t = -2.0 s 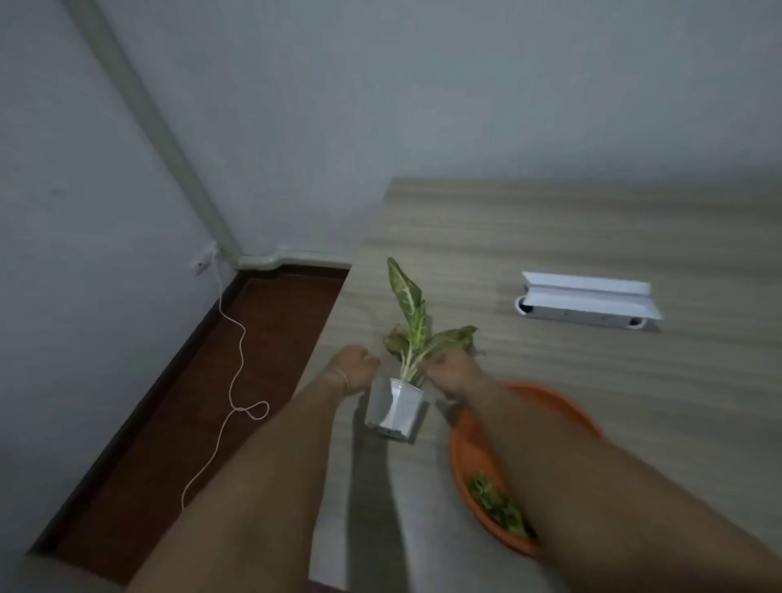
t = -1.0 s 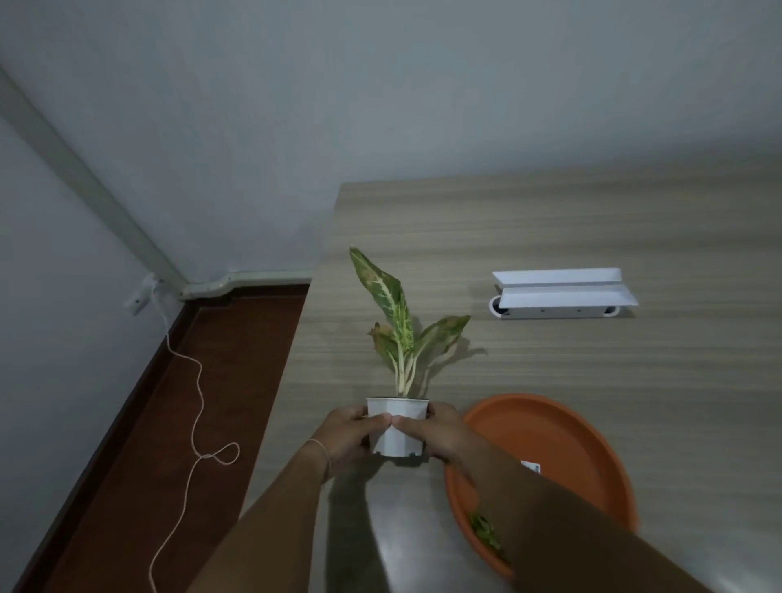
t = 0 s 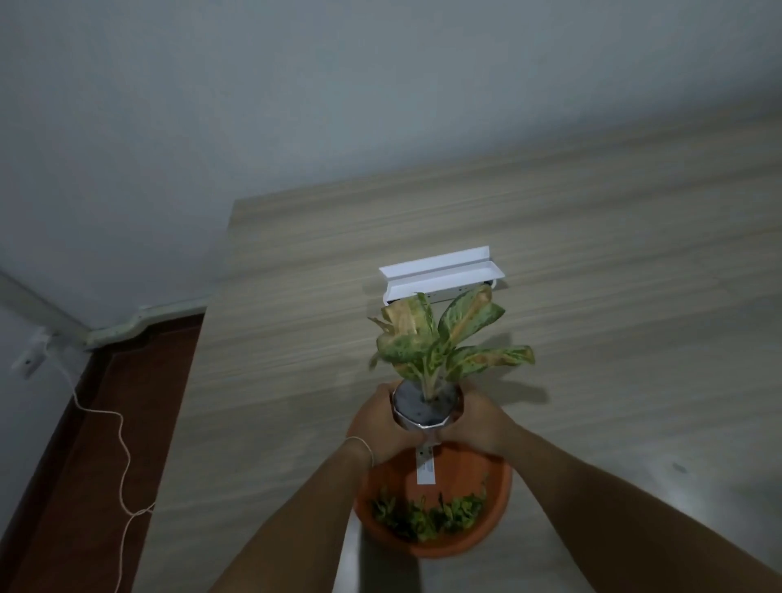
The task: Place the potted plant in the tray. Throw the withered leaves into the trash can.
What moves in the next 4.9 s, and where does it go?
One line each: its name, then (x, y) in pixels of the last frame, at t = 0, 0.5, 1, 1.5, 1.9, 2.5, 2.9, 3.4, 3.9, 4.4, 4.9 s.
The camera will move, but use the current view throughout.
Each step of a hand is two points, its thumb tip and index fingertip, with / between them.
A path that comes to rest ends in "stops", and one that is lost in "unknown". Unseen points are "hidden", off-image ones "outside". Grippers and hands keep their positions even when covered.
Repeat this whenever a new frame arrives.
potted plant in white pot: (429, 379) (430, 402) stops
bunch of withered leaves: (422, 518) (422, 518) (422, 518) (422, 518) (416, 504) (408, 502) (409, 504) (414, 480) (417, 470) (337, 475) outside
right hand: (435, 440)/(442, 394) (430, 441)/(433, 427) (428, 455)/(429, 441) (435, 487)/(452, 470) (416, 531)/(426, 513) (400, 523)/(408, 509) (393, 519)/(407, 516) (427, 485)/(422, 491) (420, 480)/(422, 484) (331, 505)/(329, 503) outside

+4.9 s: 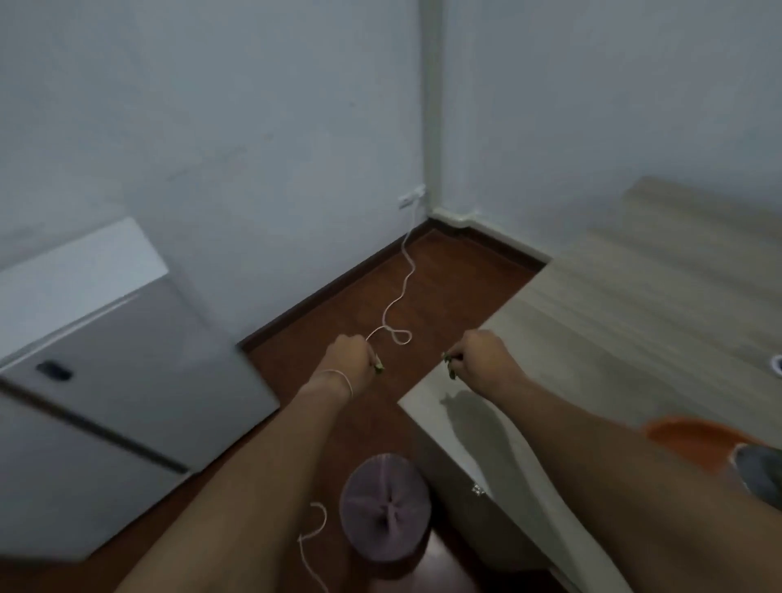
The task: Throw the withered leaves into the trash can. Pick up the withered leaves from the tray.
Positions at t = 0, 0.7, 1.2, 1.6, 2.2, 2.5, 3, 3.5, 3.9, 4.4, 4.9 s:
bunch of withered leaves: (448, 364) (351, 442) (380, 496) (377, 499) (380, 507) stops
left hand: (371, 369)/(379, 368) (312, 458)/(312, 455) unknown
right hand: (460, 364)/(451, 370) (346, 439)/(343, 443) (378, 480)/(377, 485) (375, 486)/(384, 495) (374, 492)/(380, 492) (378, 485)/(380, 479) (349, 392)/(349, 376) (447, 362)/(446, 342) (672, 488)/(665, 459) outside outside/(734, 569)

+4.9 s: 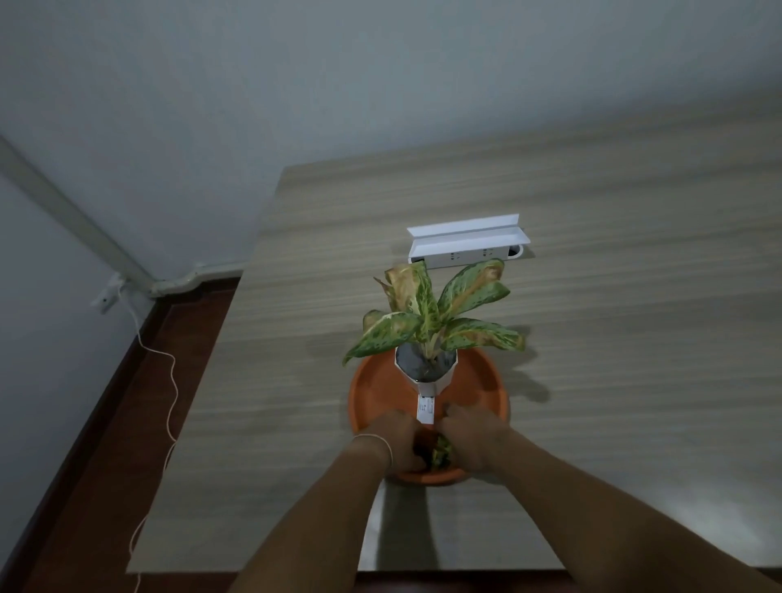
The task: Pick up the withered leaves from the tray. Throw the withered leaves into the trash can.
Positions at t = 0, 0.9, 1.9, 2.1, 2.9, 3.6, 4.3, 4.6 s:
small bunch of withered leaves: (440, 451) (442, 423) (409, 411) (384, 414) (41, 587) outside outside outside
left hand: (425, 461)/(419, 450) (407, 430)/(414, 429) (363, 419)/(365, 417) (335, 416)/(342, 415) outside outside outside outside
right hand: (455, 447)/(447, 433) (456, 420)/(460, 428) (421, 408)/(414, 412) (396, 411)/(389, 416) (43, 576)/(35, 585) outside outside outside

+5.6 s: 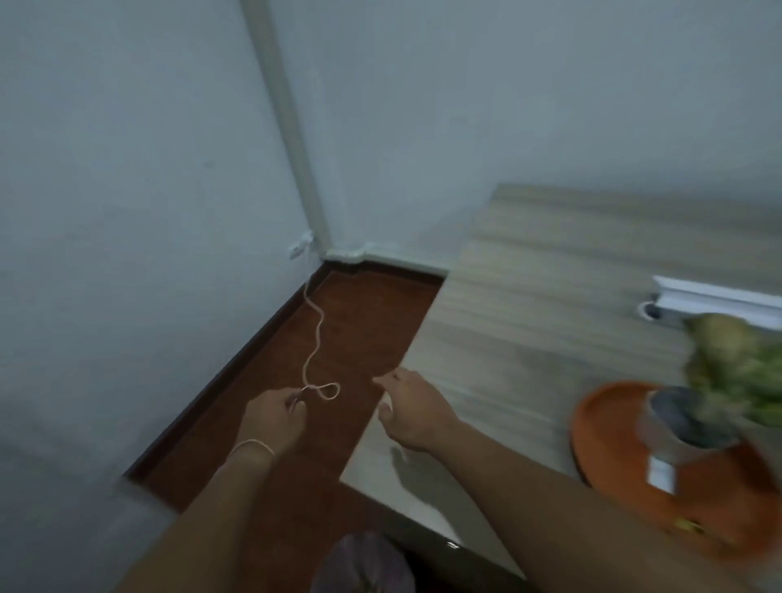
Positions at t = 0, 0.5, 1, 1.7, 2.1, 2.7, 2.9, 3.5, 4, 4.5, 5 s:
withered leaf scraps: (694, 528) (694, 528) (694, 528) (702, 510) (750, 477) (725, 511) (713, 508) (715, 508) (675, 485) (562, 461) (738, 530)
left hand: (301, 407)/(302, 395) (642, 461)/(619, 421) (692, 520)/(692, 514) (705, 520)/(694, 526) (653, 480)/(668, 492) (647, 494)/(655, 499) (661, 507)/(655, 501) (658, 486)/(655, 483) (600, 451)/(585, 452) (433, 474)/(433, 478) (369, 471)/(351, 479)
right hand: (383, 401)/(378, 377) (691, 471)/(688, 473) (734, 540)/(732, 517) (731, 510)/(738, 523) (759, 485)/(759, 485) (736, 530)/(734, 516) (735, 538)/(727, 513) (732, 518)/(726, 512) (686, 488)/(684, 486) (574, 466)/(570, 472) (745, 534)/(751, 545)

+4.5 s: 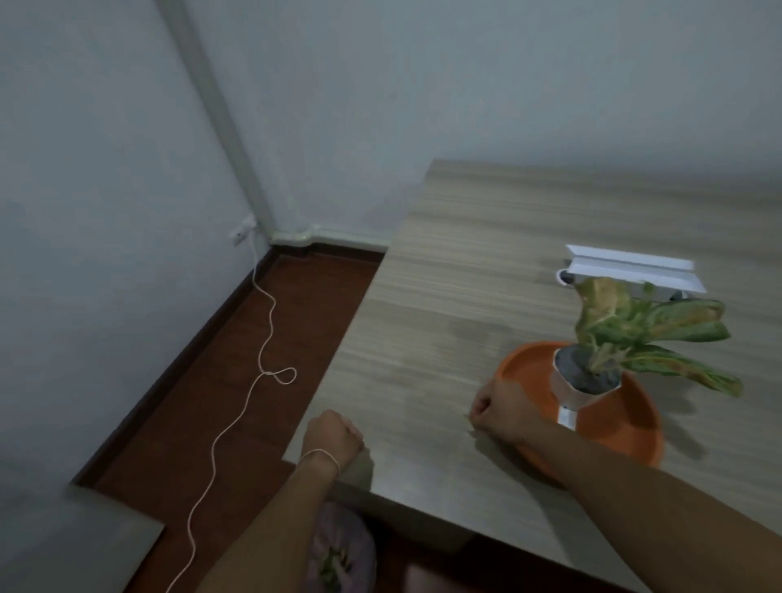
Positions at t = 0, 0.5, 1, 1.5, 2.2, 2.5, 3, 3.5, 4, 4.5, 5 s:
withered leaf scraps: (475, 418) (611, 457) (594, 451) (591, 452) (594, 455) (593, 461) (576, 457) (540, 431) (379, 384) (242, 490) (304, 533)
left hand: (360, 444)/(360, 448) (305, 449)/(289, 459) (404, 411)/(408, 412) (540, 424)/(541, 427) (558, 435)/(562, 442) (554, 433)/(558, 442) (548, 434)/(554, 440) (500, 408)/(501, 410) (288, 434)/(292, 430) (175, 552)/(180, 547) (256, 567)/(262, 572)
right hand: (484, 422)/(480, 427) (616, 459)/(618, 467) (600, 452)/(602, 464) (609, 465)/(620, 465) (621, 442)/(605, 445) (605, 432)/(614, 449) (586, 444)/(585, 452) (552, 430)/(552, 437) (375, 396)/(369, 392) (225, 510)/(220, 513) (295, 534)/(298, 540)

